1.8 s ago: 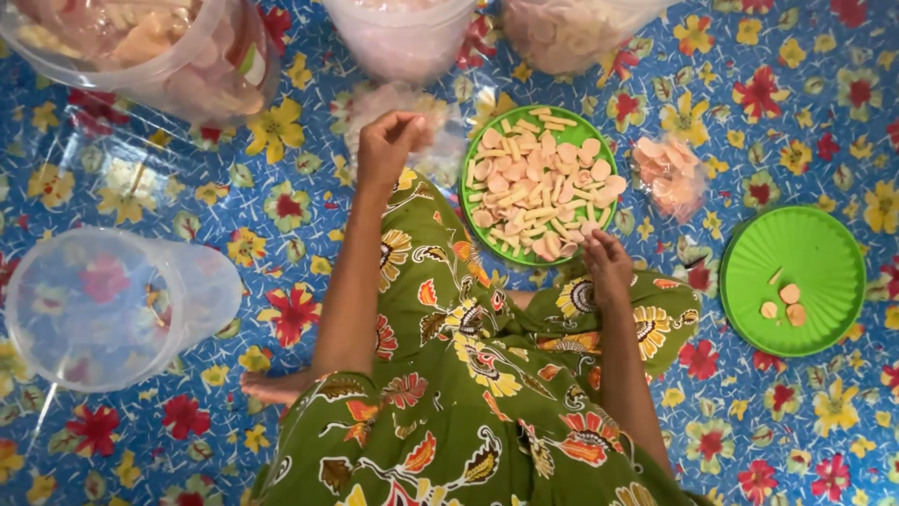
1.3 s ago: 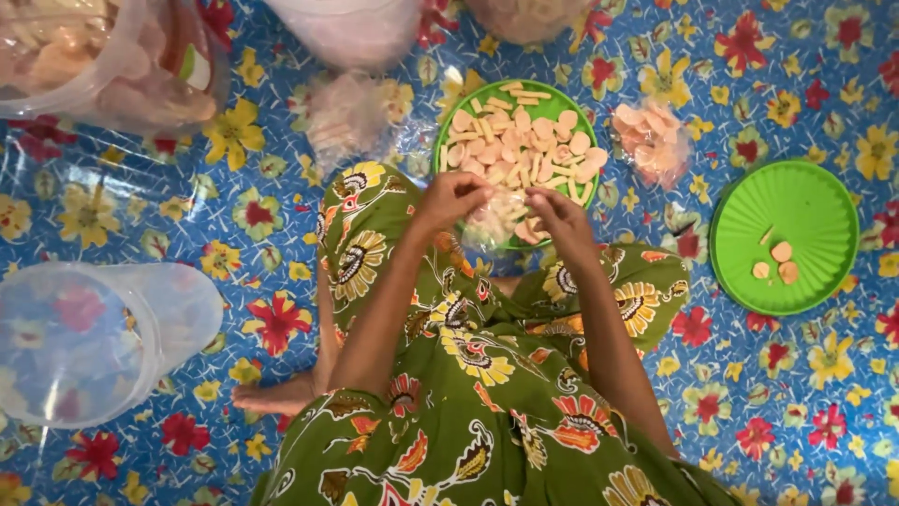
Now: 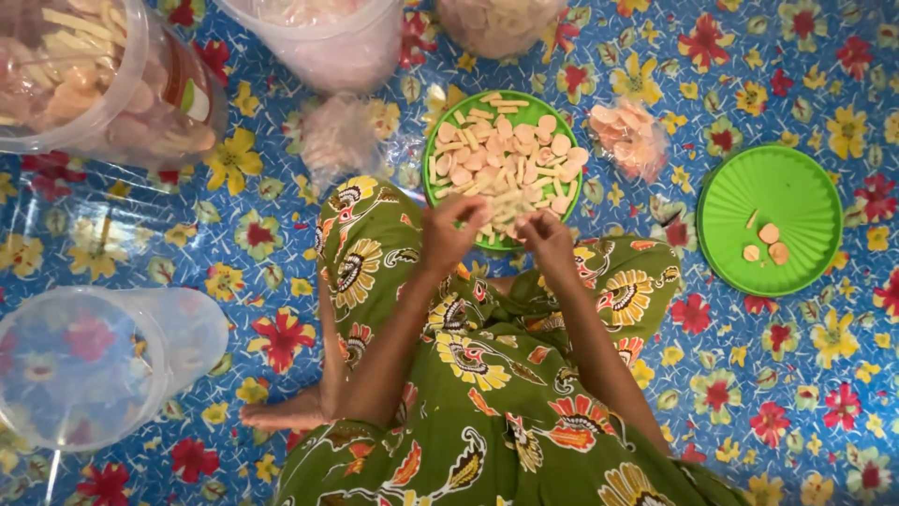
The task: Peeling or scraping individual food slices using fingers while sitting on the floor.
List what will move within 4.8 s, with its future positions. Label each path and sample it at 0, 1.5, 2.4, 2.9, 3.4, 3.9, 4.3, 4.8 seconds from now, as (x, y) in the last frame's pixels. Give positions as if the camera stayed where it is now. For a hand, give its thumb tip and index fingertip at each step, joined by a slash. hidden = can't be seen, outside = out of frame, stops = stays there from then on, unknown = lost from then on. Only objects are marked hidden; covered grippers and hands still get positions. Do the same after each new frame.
small clear plastic bag: (503, 215) (505, 227) (509, 233) (512, 227) (512, 228) (514, 223) (480, 191) (465, 176)
left hand: (488, 210)/(486, 204) (504, 230)/(502, 224) (504, 239)/(504, 232) (497, 224)/(495, 208) (496, 222)/(491, 214) (511, 239)/(508, 218) (469, 193)/(464, 186) (458, 179)/(451, 173)
right hand: (518, 223)/(522, 224) (509, 227)/(513, 222) (511, 239)/(514, 232) (528, 235)/(534, 228) (534, 238)/(530, 231) (524, 235)/(515, 229) (500, 184)/(494, 178) (485, 195)/(487, 166)

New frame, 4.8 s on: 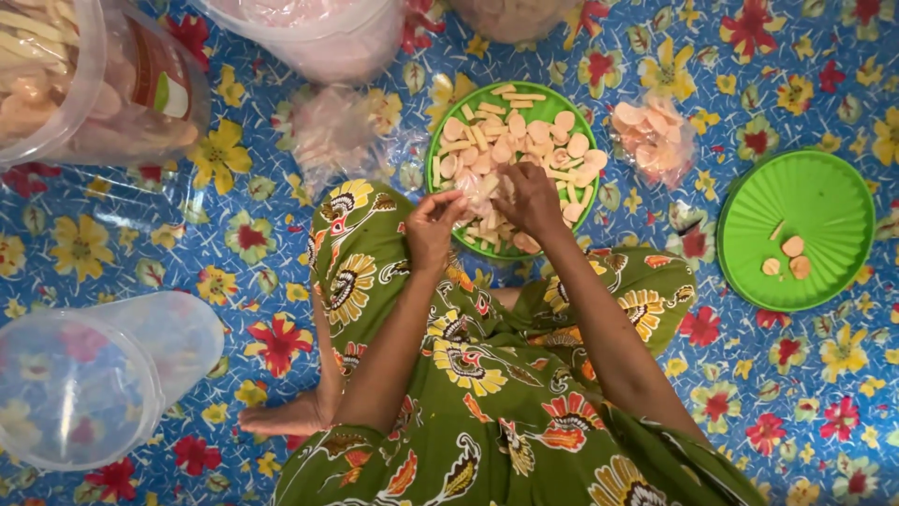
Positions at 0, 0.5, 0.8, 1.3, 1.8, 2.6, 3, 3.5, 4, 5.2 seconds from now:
small clear plastic bag: (475, 195) (480, 199) (480, 203) (476, 199) (484, 203) (511, 236) (512, 237) (517, 234) (508, 214) (514, 229)
large round pink slice: hidden (530, 180) (521, 200) stops
small pink slice: hidden hidden hidden (525, 142) (520, 166) (525, 229) (514, 235) hidden hidden hidden
left hand: (468, 200)/(460, 192) (469, 205)/(462, 195) (471, 209)/(464, 197) (468, 207)/(460, 196) (475, 207)/(468, 197) (494, 232)/(494, 221) (503, 242)/(502, 225) (507, 240)/(508, 220) (502, 222)/(500, 205) (497, 227)/(495, 208)
right hand: (495, 203)/(499, 172) (538, 183)/(536, 183) (518, 213)/(532, 187) (522, 149)/(524, 135) (527, 172)/(535, 162) (531, 230)/(538, 220) (525, 235)/(528, 224) (524, 225)/(526, 221) (543, 192)/(544, 184) (546, 222)/(552, 217)

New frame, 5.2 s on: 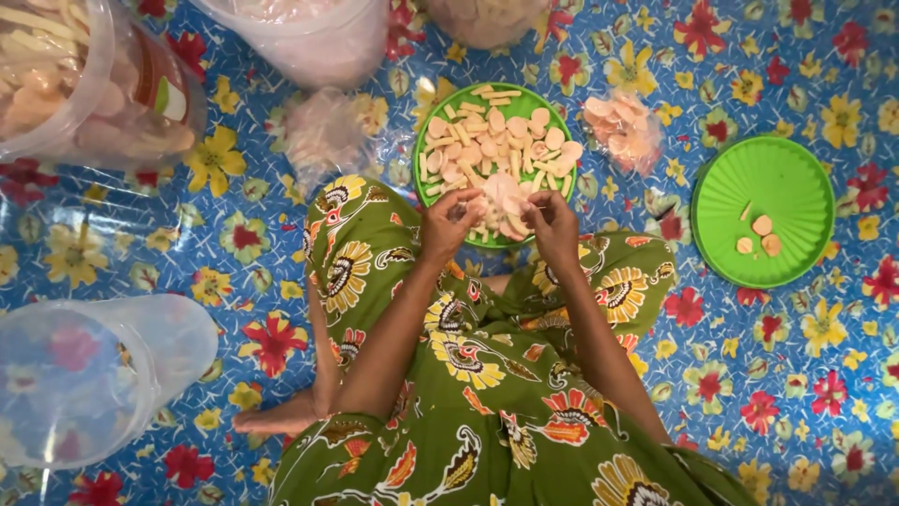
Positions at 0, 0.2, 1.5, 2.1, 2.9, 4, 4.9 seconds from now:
small clear plastic bag: (497, 212) (498, 213) (486, 208) (492, 215) (499, 224) (491, 224) (656, 98)
left hand: (481, 211)/(478, 192) (488, 215)/(483, 196) (491, 213)/(481, 173) (486, 211)/(478, 187) (494, 229)/(489, 209) (490, 218)/(488, 215) (485, 201)/(486, 189)
right hand: (527, 205)/(532, 201) (525, 208)/(530, 204) (499, 216)/(510, 204) (508, 219)/(512, 213) (508, 229)/(506, 230) (501, 224)/(504, 221) (666, 122)/(670, 114)

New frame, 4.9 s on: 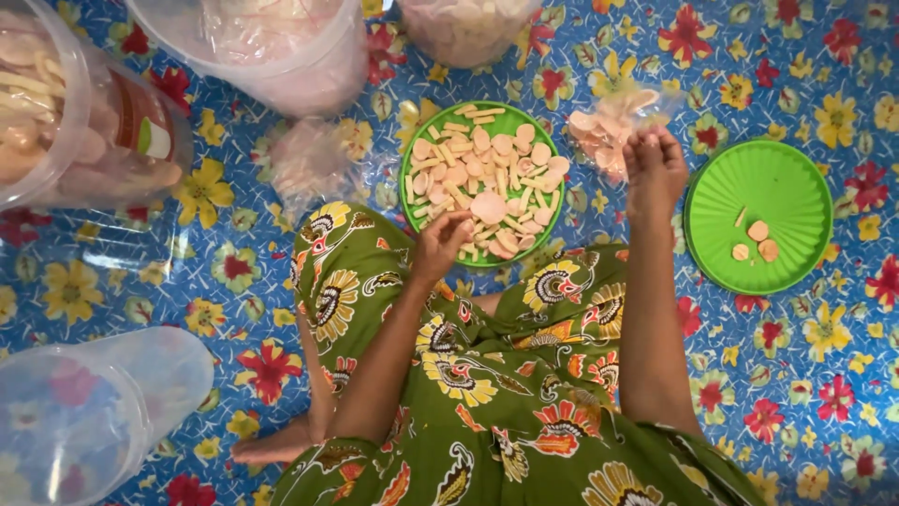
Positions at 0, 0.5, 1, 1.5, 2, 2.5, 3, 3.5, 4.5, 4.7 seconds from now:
small clear plastic bag: (642, 111) (621, 119) stops
small clear plastic bag: hidden hidden hidden (326, 175) (464, 227) (476, 231) (485, 255) (490, 261) (489, 249) (498, 246)
left hand: (471, 226)/(471, 213) (464, 229)/(468, 240) (344, 208)/(344, 196) (353, 189)/(348, 185) (441, 225)/(433, 217) (455, 229)/(449, 211) (486, 265)/(485, 258) (478, 266)/(476, 261) (479, 249)/(475, 234) (495, 266)/(491, 237)
right hand: (651, 138)/(655, 131) (565, 236)/(569, 224) (564, 236)/(567, 223) (567, 242)/(569, 228) (503, 241)/(496, 228) (501, 243)/(504, 240) (488, 262)/(492, 261) (500, 264)/(505, 266) (509, 261)/(501, 259) (507, 256)/(497, 257)

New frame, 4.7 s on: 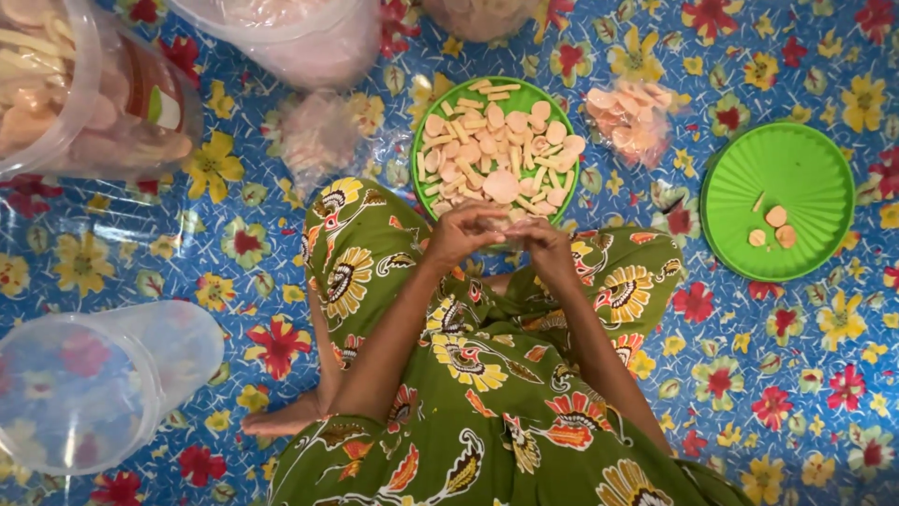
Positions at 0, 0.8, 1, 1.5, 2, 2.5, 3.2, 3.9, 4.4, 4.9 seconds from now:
small clear plastic bag: (511, 225) (497, 202) (498, 202) (506, 211) (506, 221) (502, 223) (498, 213) (505, 211) (481, 202) (486, 208)
small peach slices: hidden (566, 160) (557, 170) (527, 202) (516, 217) (503, 222) (495, 213) (487, 211) (469, 202) (473, 209)
left hand: (508, 245)/(505, 215) (489, 211)/(485, 199) (490, 211)/(486, 199) (487, 209)/(483, 195) (491, 225)/(488, 208) (498, 232)/(492, 206) (498, 220)/(495, 196) (497, 218)/(497, 195) (469, 206)/(464, 185) (476, 217)/(471, 193)
right hand: (520, 236)/(510, 237) (566, 171)/(567, 156) (562, 175)/(563, 167) (531, 208)/(538, 201) (524, 224)/(526, 225) (513, 230)/(512, 229) (502, 220)/(508, 209) (514, 215)/(519, 211) (546, 229)/(548, 218) (535, 221)/(541, 216)

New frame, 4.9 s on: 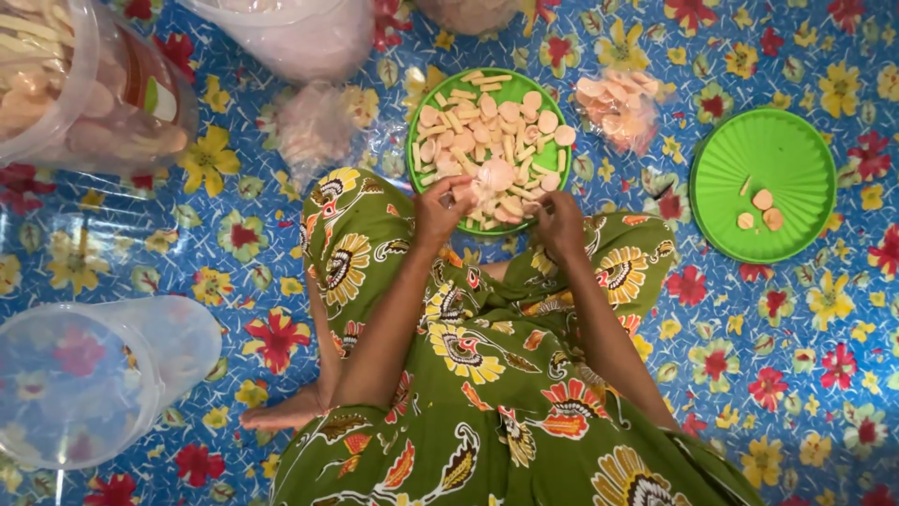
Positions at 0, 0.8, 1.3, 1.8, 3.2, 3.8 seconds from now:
small clear plastic bag: (485, 191) (496, 194) (491, 189) (495, 193) (498, 204) (495, 202)
small peach slices: (472, 193) (484, 193) (483, 189) (488, 193) (493, 210) (489, 205)
left hand: (475, 201)/(469, 177) (488, 200)/(485, 176) (490, 198)/(485, 167) (497, 199)/(491, 168) (492, 199)/(491, 190) (490, 196)/(487, 194)
right hand: (532, 207)/(537, 202) (514, 191)/(519, 185) (507, 194)/(513, 184) (508, 201)/(515, 188) (507, 204)/(515, 185) (502, 209)/(508, 206)

